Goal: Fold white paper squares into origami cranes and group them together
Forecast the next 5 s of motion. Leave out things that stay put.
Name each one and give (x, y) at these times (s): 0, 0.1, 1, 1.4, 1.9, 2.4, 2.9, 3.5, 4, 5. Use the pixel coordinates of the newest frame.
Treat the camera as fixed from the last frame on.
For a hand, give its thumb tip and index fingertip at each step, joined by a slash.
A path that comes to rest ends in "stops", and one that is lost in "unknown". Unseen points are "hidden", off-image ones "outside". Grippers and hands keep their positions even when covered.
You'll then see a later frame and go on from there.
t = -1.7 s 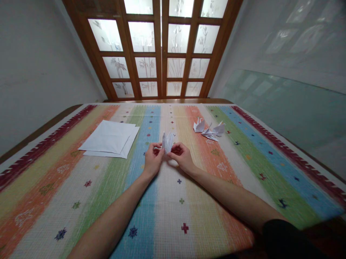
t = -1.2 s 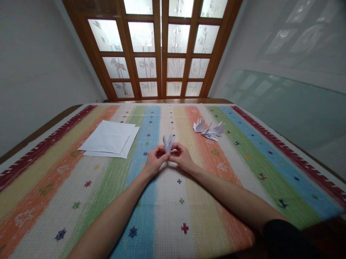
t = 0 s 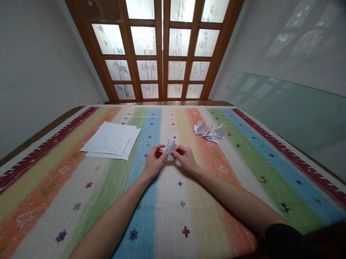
white origami crane: (170, 147) (169, 149) (169, 155) (169, 155) (169, 156) (171, 154) (168, 147) (167, 143) (164, 148) (167, 160)
left hand: (168, 153)/(165, 148) (168, 152)/(166, 150) (176, 160)/(167, 158) (168, 154)/(168, 162) (168, 154)/(168, 163) (171, 158)/(166, 162) (158, 149)/(153, 152) (152, 145)/(147, 144) (161, 148)/(154, 140) (171, 157)/(166, 154)
right hand: (170, 153)/(172, 154) (169, 154)/(172, 156) (166, 163)/(171, 155) (169, 157)/(173, 156) (171, 158)/(174, 163) (173, 153)/(176, 157) (178, 144)/(180, 149) (182, 141)/(182, 143) (171, 153)/(174, 159) (171, 154)/(168, 151)

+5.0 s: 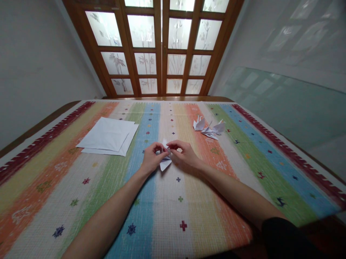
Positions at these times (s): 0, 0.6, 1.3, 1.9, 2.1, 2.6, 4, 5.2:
white origami crane: (165, 156) (165, 157) (167, 158) (166, 157) (166, 155) (166, 152) (199, 120) (188, 121)
white paper square: (108, 134) (108, 134) (108, 134) (108, 134) (108, 134) (108, 134) (108, 134) (144, 138)
left hand: (169, 153)/(165, 150) (172, 154)/(165, 151) (169, 152)/(165, 152) (168, 150)/(161, 147) (160, 144)/(157, 142) (156, 143)/(154, 146) (152, 139)/(153, 143) (154, 151)/(159, 147)
right hand: (169, 150)/(166, 147) (170, 154)/(165, 153) (172, 152)/(169, 155) (168, 152)/(169, 151) (169, 150)/(170, 152) (168, 150)/(173, 150) (201, 131)/(202, 125) (184, 157)/(182, 145)

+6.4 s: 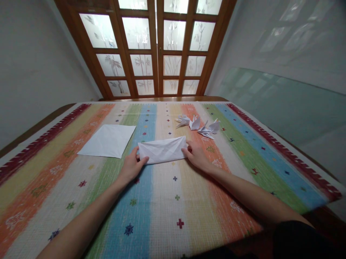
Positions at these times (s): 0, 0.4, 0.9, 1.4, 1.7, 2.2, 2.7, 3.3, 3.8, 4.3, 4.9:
white paper square: (163, 150) (163, 151) (163, 151) (162, 150) (159, 150) (159, 148) (158, 149) (159, 149) (163, 130) (166, 155) (166, 151)
left hand: (148, 157)/(143, 147) (159, 158)/(162, 146) (164, 161)/(159, 148) (165, 163)/(164, 159) (169, 159)/(169, 158) (165, 158)/(166, 159) (166, 160)/(163, 163) (166, 160)/(163, 157) (162, 141)/(162, 136) (157, 153)/(158, 146) (163, 158)/(168, 150)
right hand: (183, 149)/(182, 145) (176, 148)/(170, 141) (174, 161)/(171, 146) (181, 158)/(179, 158) (177, 156)/(174, 155) (176, 153)/(171, 152) (175, 158)/(171, 156) (180, 151)/(179, 148) (187, 151)/(186, 138) (179, 163)/(174, 162) (175, 153)/(174, 149)

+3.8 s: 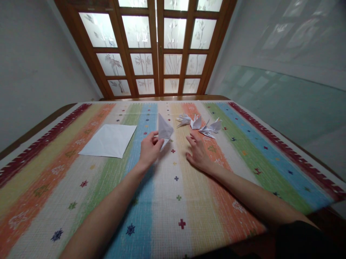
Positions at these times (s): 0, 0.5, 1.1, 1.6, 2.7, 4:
white paper square: (164, 130) (168, 155) (167, 151) (167, 149) (165, 144) (170, 149)
left hand: (163, 141)/(163, 136) (158, 153)/(159, 146) (164, 158)/(169, 150) (164, 159)/(169, 157) (178, 162)/(167, 137) (176, 159)/(165, 135)
right hand: (188, 150)/(187, 138) (180, 163)/(175, 162) (176, 153)/(175, 149) (190, 151)/(186, 147) (169, 149)/(171, 139) (170, 153)/(169, 144)

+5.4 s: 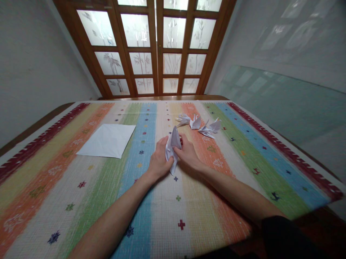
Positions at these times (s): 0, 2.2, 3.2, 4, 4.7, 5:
white paper square: (173, 146) (163, 157) (161, 160) (162, 159) (167, 159) (161, 155)
left hand: (171, 156)/(169, 136) (168, 163)/(172, 157) (151, 155)/(152, 155) (157, 172)/(158, 153) (168, 163)/(167, 149) (162, 166)/(159, 151)
right hand: (175, 147)/(174, 135) (173, 161)/(162, 154) (170, 163)/(162, 153) (169, 188)/(166, 158) (169, 181)/(169, 171) (170, 163)/(170, 164)

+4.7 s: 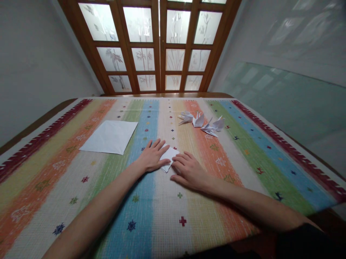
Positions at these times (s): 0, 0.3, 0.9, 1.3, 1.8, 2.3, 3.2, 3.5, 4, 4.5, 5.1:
white paper square: (169, 156) (163, 152) (163, 150) (163, 151) (162, 151) (163, 151) (164, 152) (166, 151) (166, 153) stops
left hand: (169, 161)/(169, 147) (163, 163)/(161, 148) (160, 159)/(158, 160) (160, 163)/(158, 160) (157, 157)/(158, 158) (157, 158)/(156, 158) (158, 153)/(159, 151) (162, 161)/(163, 158) (161, 160)/(165, 156) (162, 164)/(165, 155) (164, 163)/(165, 152)
right hand: (170, 179)/(171, 168) (172, 161)/(172, 162) (169, 164)/(174, 159) (167, 163)/(173, 158) (169, 158)/(173, 158) (169, 158)/(173, 158) (174, 155)/(175, 156) (171, 144)/(169, 135) (177, 148)/(172, 148) (175, 150)/(172, 153) (167, 149)/(168, 150)

